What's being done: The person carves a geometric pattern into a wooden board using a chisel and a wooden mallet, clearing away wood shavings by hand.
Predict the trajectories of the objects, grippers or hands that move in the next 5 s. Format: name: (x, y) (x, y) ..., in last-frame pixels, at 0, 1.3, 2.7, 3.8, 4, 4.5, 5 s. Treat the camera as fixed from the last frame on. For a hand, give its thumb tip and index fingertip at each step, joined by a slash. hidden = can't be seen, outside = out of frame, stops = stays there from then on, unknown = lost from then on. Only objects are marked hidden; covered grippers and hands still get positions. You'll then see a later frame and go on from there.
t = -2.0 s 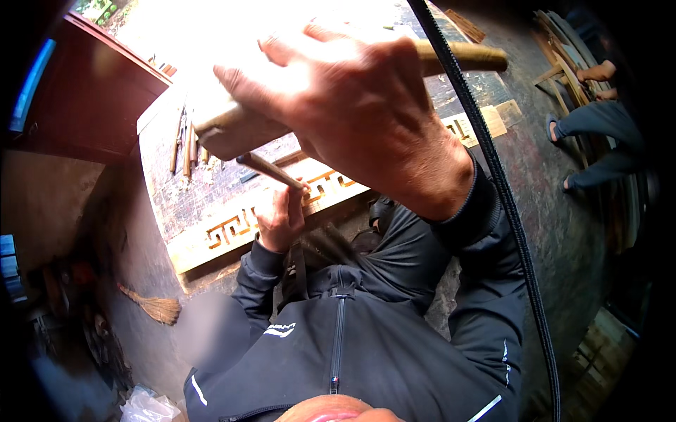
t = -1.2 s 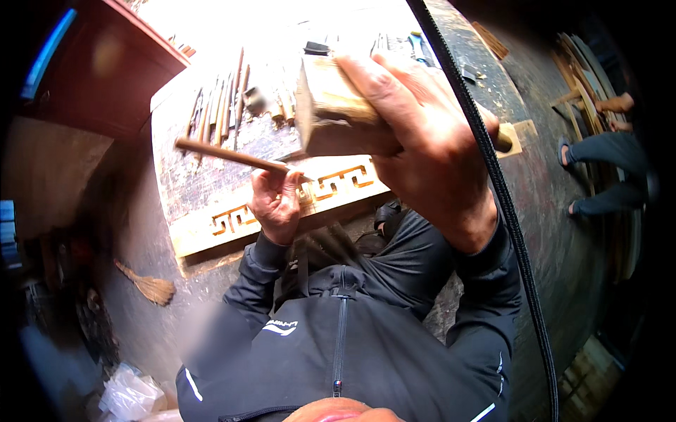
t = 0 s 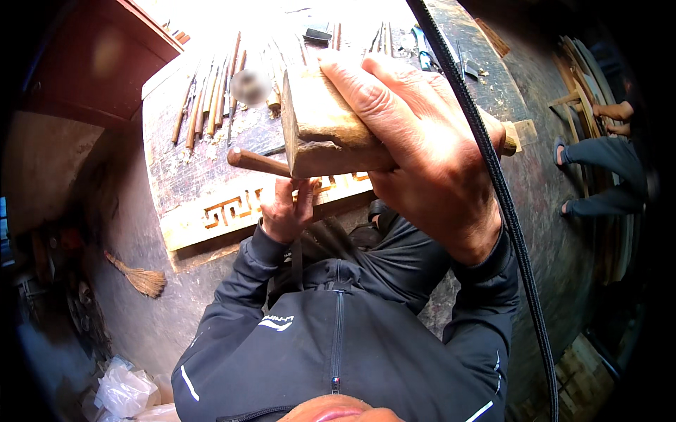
wooden mallet: (333, 127) (468, 117) (427, 137) (427, 140) (417, 138) (312, 150) (455, 130)
narrow chisel with long wooden handle: (271, 166) hidden (242, 158) (278, 189) (296, 200) (272, 181) (248, 162)
left hand: (310, 182)/(305, 172) (315, 182)/(310, 170) (292, 169)/(282, 160) (317, 185)/(310, 176) (321, 190)/(315, 179) (324, 180)/(322, 171) (297, 171)/(283, 169)
right hand: (380, 132)/(329, 62) (320, 133)/(303, 76) (430, 151)/(431, 113) (430, 150)/(425, 113) (421, 143)/(412, 103) (347, 121)/(297, 82) (458, 144)/(448, 111)

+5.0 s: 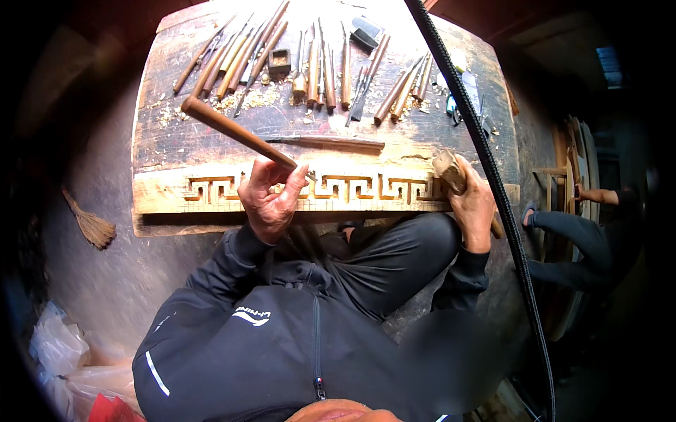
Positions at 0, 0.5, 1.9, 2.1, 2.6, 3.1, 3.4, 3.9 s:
wooden mallet: (452, 174) (444, 194) hidden hidden hidden (435, 178) stops
narrow chisel with long wooden handle: (254, 142) (270, 122) (376, 133) (376, 134) (369, 134) (372, 183) (374, 204) (380, 188)
left hand: (302, 170)/(289, 163) (304, 170)/(292, 161) (343, 234)/(329, 226) stops
right hand: (452, 189)/(454, 157) (435, 215)/(444, 168) (458, 77)/(388, 118) (458, 78)/(389, 120) (453, 78)/(380, 122) (462, 219)/(376, 185) (434, 255)/(369, 202) (469, 227)/(386, 198)

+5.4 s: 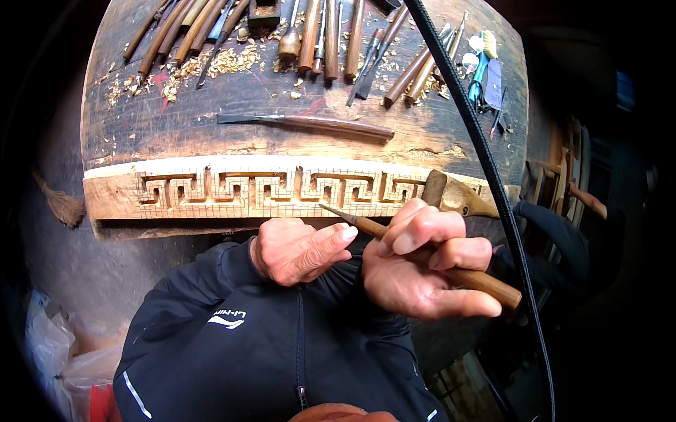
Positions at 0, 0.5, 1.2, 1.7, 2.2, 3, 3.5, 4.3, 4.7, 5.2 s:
narrow chisel with long wooden handle: (417, 253) (408, 223) (401, 225) (399, 224) (399, 242) (403, 261) (372, 269) (368, 254) (364, 245) (343, 245)
left hand: (342, 248)/(348, 222) (348, 235)/(359, 198) (344, 231)/(354, 201) (344, 231)/(353, 200) (336, 232)/(340, 198) (353, 241)/(358, 217) (316, 234)/(334, 213) (329, 235)/(340, 209) (325, 228)/(336, 202) (328, 229)/(334, 199)
right hand: (491, 325)/(439, 263) (500, 291)/(437, 232) (503, 298)/(428, 248) (503, 298)/(428, 247) (470, 334)/(399, 241) (457, 385)/(399, 303) (409, 374)/(373, 305) (447, 359)/(396, 314) (427, 333)/(384, 301) (344, 362)/(357, 317)

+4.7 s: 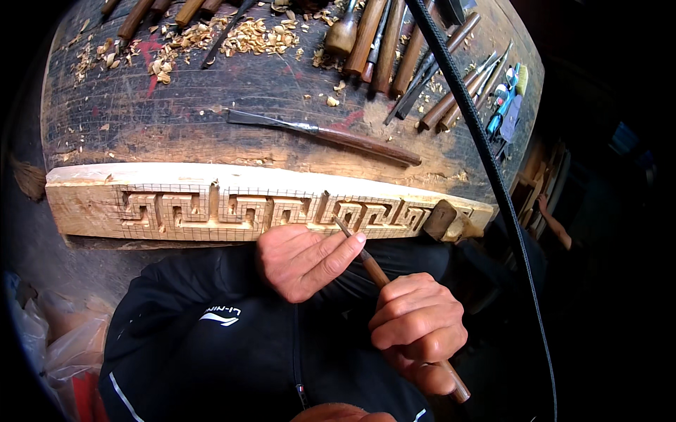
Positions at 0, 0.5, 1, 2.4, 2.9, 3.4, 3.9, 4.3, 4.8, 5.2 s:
narrow chisel with long wooden handle: (392, 295) (374, 294) (390, 297) (392, 293) (384, 289) (376, 300) (384, 293) (386, 295) (389, 298) (390, 299)
left hand: (338, 251)/(359, 235) (343, 257)/(361, 236) (348, 258)/(361, 239) (343, 256)/(359, 236) (337, 254)/(354, 232) (344, 264)/(361, 246) (345, 259)/(359, 236) (345, 259)/(361, 238) (353, 267)/(365, 248) (351, 266)/(363, 250)
right hand: (455, 394)/(405, 346) (397, 412)/(382, 358) (446, 388)/(411, 352) (447, 381)/(411, 348) (409, 373)/(387, 339) (410, 400)/(380, 361) (420, 380)/(389, 350) (414, 401)/(394, 353) (452, 416)/(407, 365) (459, 411)/(410, 363)

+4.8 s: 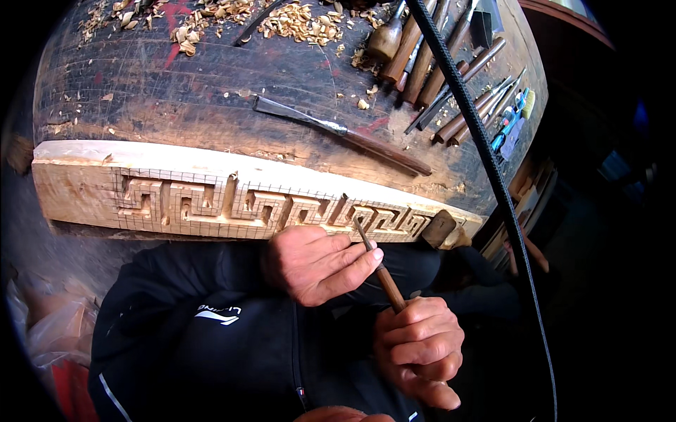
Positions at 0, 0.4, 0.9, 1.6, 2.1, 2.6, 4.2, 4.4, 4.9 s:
narrow chisel with long wooden handle: (397, 302) (399, 303) (402, 294) (405, 297) (407, 298) (409, 295) (405, 298) (406, 295) (415, 289)
left hand: (357, 269)/(374, 252) (355, 267)/(371, 254) (354, 260)/(372, 240) (352, 263)/(376, 245) (350, 264)/(376, 247) (354, 261)/(375, 245) (366, 262)/(381, 243) (365, 259)/(381, 240) (364, 256)/(383, 236)
right hand: (457, 411)/(412, 365) (464, 405)/(415, 363) (483, 392)/(419, 353) (484, 404)/(421, 359) (481, 401)/(425, 359) (469, 378)/(434, 353) (486, 395)/(426, 360) (483, 387)/(428, 356) (503, 360)/(445, 344)

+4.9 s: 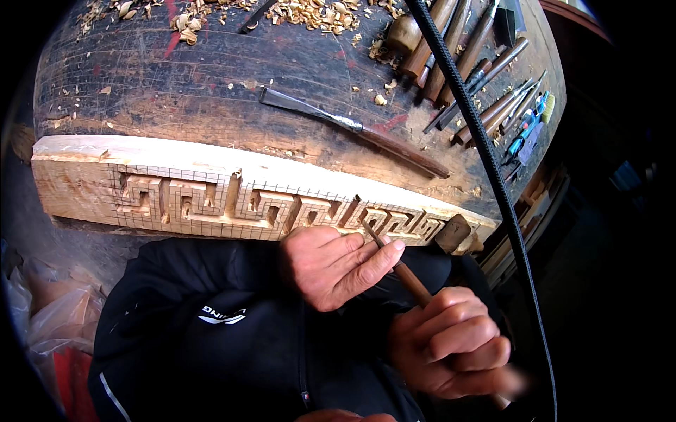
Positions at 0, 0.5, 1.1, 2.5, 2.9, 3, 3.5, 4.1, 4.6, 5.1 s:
narrow chisel with long wooden handle: (426, 301) (420, 294) (420, 305) (401, 320) (400, 316) (400, 314) (407, 306) (413, 316) (399, 310) (401, 302)
left hand: (375, 260)/(396, 242) (372, 260)/(393, 239) (371, 259)/(392, 242) (366, 274)/(389, 260) (369, 272)/(387, 254) (368, 271)/(385, 252) (369, 259)/(381, 241) (366, 275)/(393, 262) (365, 269)/(379, 253) (354, 249)/(393, 240)
right hand: (509, 383)/(452, 360) (503, 393)/(436, 359) (507, 401)/(438, 366) (387, 384)/(415, 389) (373, 364)/(414, 380) (372, 361)/(416, 378) (460, 401)/(415, 355) outside/(426, 373) outside/(401, 371) (429, 395)/(397, 347)

